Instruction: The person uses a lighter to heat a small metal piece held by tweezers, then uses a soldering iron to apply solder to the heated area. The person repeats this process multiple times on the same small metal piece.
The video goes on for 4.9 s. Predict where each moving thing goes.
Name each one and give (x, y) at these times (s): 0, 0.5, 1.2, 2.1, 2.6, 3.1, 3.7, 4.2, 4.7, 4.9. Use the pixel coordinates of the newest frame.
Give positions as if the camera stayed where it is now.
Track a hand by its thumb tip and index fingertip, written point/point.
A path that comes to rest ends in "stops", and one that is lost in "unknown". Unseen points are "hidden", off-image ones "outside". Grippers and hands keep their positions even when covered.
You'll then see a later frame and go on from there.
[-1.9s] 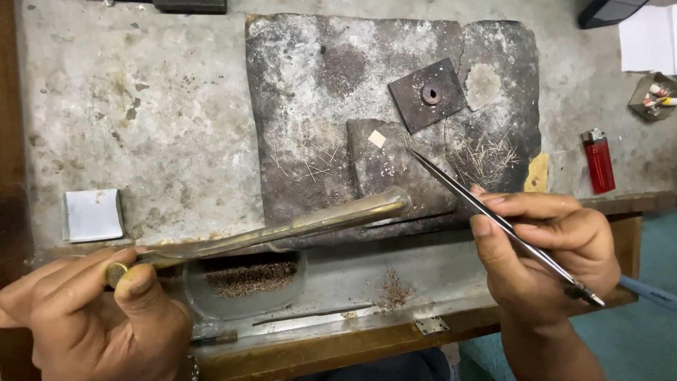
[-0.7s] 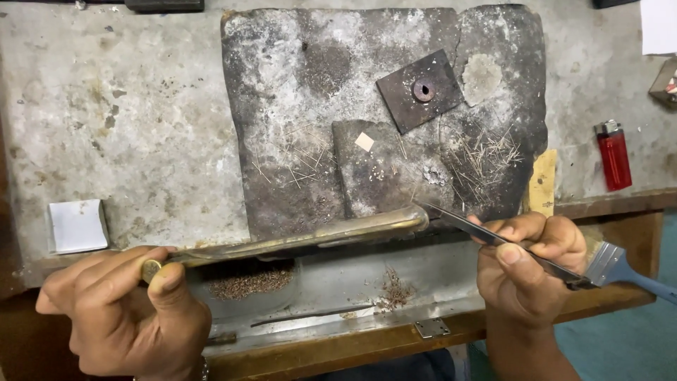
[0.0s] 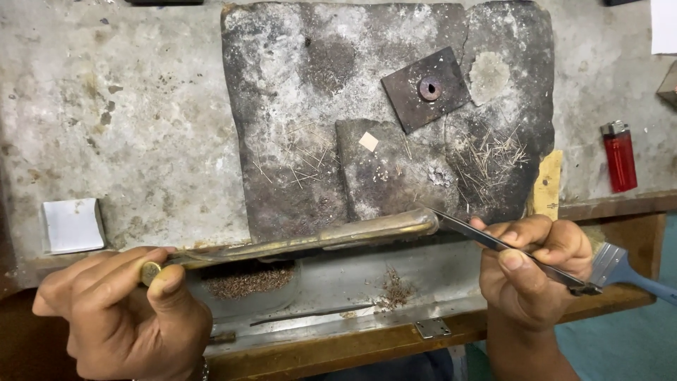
brass soldering torch: (294, 244) (295, 244) (296, 245) (293, 245) (271, 239) (264, 242) (251, 236) (252, 237) (242, 236) (243, 235)
metal tweezers: (513, 251) (513, 252) (513, 251) (513, 251) (511, 250) (470, 314) (513, 248) (509, 246) (543, 244) (528, 230)
left hand: (164, 264)/(148, 259) (167, 265)/(148, 259) (165, 263)/(149, 259) (162, 263)/(144, 258) (147, 268)/(126, 267) (136, 274)/(121, 274) (117, 271)/(103, 276) (118, 271)/(102, 276) (103, 276)/(92, 276) (106, 275)/(95, 275)
right hand: (508, 256)/(540, 257) (509, 257)/(540, 257) (508, 257)/(540, 255) (508, 256)/(540, 256) (512, 259)/(542, 258) (453, 311)/(482, 319) (483, 244)/(533, 257) (483, 244)/(527, 258) (537, 245)/(569, 242) (533, 218)/(555, 237)

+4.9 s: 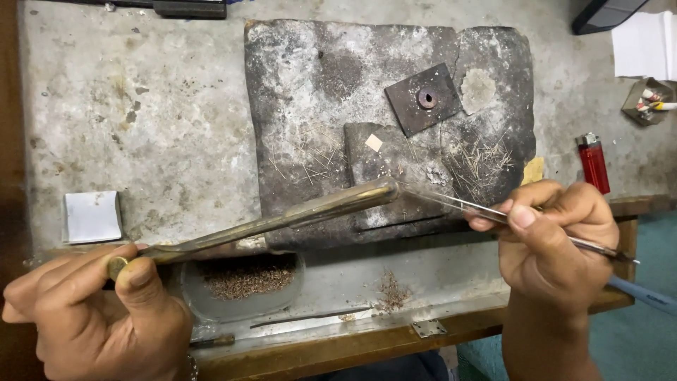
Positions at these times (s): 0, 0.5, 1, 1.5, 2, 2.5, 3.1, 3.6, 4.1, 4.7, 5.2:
brass soldering torch: (258, 226) (263, 227) (288, 232) (313, 233) (313, 236) (310, 239) (311, 239) (297, 234) (282, 236) (264, 230) (262, 233)
metal tweezers: (516, 222) (517, 221) (533, 231) (513, 247) (507, 250) (507, 250) (507, 250) (505, 249) (513, 262) (550, 302) (503, 225)
left hand: (136, 256)/(121, 259) (141, 256)/(122, 260) (173, 251)/(149, 251) (200, 247)/(179, 243) (201, 250)/(180, 243) (201, 250)/(178, 248) (201, 249)/(178, 247) (187, 248)/(168, 251) (171, 256)/(152, 254) (144, 262)/(126, 263) (140, 259)/(124, 263)
right hand: (520, 212)/(539, 228) (504, 215)/(532, 222) (518, 237)/(549, 234) (509, 251)/(537, 252) (504, 255)/(532, 256) (503, 255)/(530, 256) (504, 254)/(531, 257) (503, 254)/(530, 255) (511, 270)/(539, 271) (527, 311)/(563, 305) (477, 223)/(514, 238)

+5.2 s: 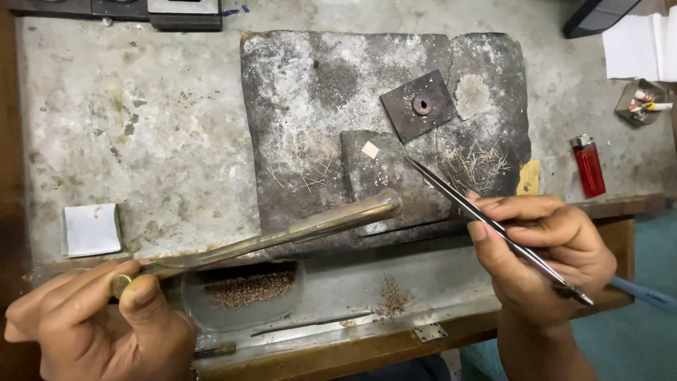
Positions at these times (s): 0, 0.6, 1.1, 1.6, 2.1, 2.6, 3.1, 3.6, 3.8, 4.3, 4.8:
brass soldering torch: (260, 242) (268, 237) (286, 250) (278, 247) (273, 247) (271, 247) (268, 248) (280, 247) stops
metal tweezers: (499, 230) (510, 259) (497, 258) (492, 254) (492, 255) (493, 256) (487, 253) (491, 254) stops
left hand: (138, 272)/(122, 276) (154, 264)/(135, 273) (168, 265)/(150, 268) (165, 263)/(146, 267) (159, 265)/(140, 267) (155, 266)/(138, 267) (148, 266)/(134, 266) (168, 261)/(145, 267) (162, 266)/(143, 269) (166, 263)/(143, 270) (171, 264)/(149, 264)
right hand: (473, 227)/(510, 242) (507, 269)/(538, 274) (491, 262)/(518, 267) (489, 261)/(517, 267) (491, 261)/(517, 266) (489, 262)/(516, 268) (484, 262)/(511, 264) stops

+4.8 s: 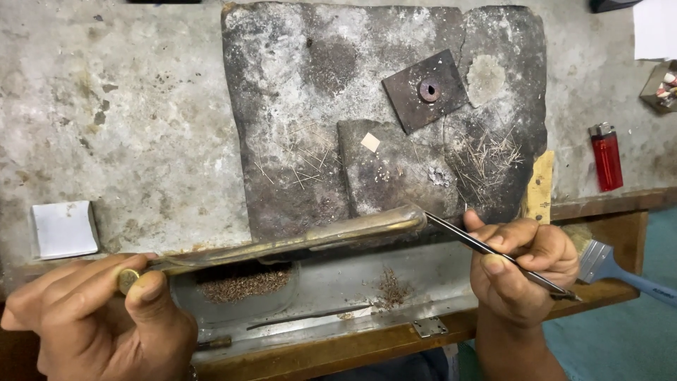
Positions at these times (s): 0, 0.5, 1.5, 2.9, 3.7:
brass soldering torch: (276, 247) (278, 247) (263, 248) (250, 240) (246, 239)
metal tweezers: (501, 256) (502, 256) (497, 253) (540, 280) (501, 286)
left hand: (150, 270)/(127, 269) (150, 270)/(128, 269) (132, 272)/(111, 272) (120, 272)/(116, 266) (113, 272)/(103, 267)
right hand: (493, 262)/(520, 265) (491, 260)/(520, 265) (491, 260)/(519, 264) (521, 285)/(563, 291) (485, 295)/(525, 302)

